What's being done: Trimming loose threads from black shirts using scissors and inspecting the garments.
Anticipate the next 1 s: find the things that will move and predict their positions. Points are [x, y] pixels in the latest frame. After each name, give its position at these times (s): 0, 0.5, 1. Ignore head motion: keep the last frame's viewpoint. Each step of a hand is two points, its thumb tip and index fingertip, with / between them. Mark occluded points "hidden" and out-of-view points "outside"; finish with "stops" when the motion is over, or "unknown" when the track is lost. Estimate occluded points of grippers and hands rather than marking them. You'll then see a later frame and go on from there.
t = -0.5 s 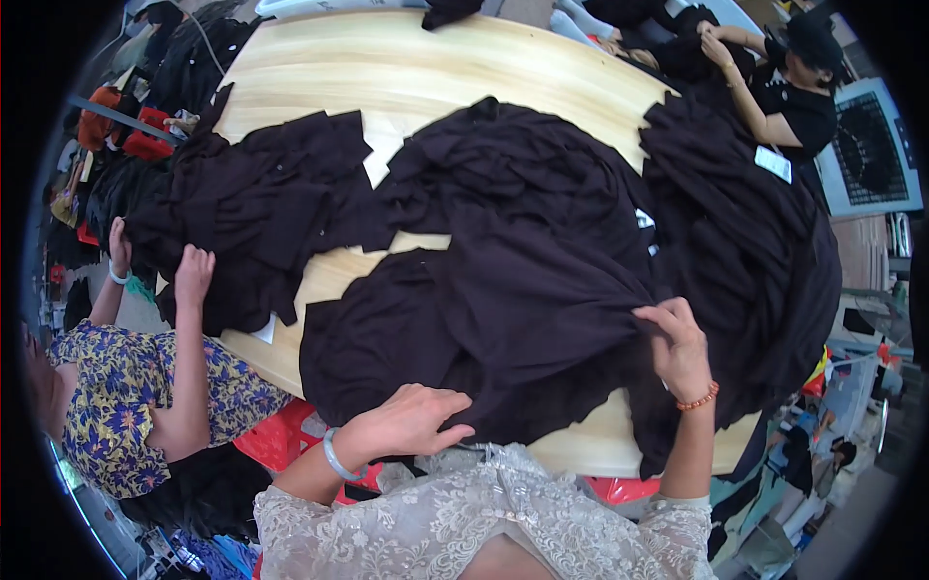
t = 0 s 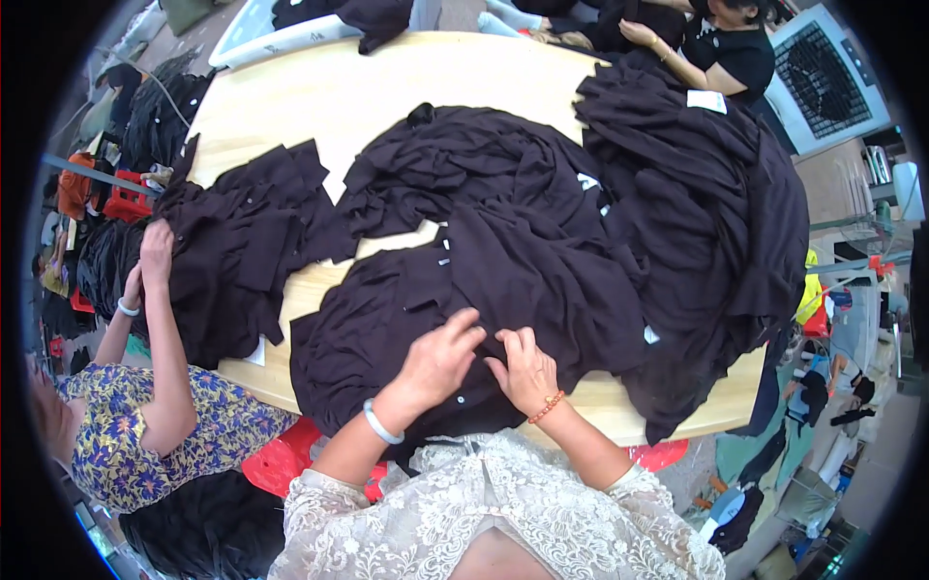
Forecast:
left hand: [470, 355]/[480, 332] [490, 359]/[485, 357] [490, 378]/[493, 345]
right hand: [491, 359]/[502, 339] [493, 368]/[504, 366] [513, 348]/[509, 352]

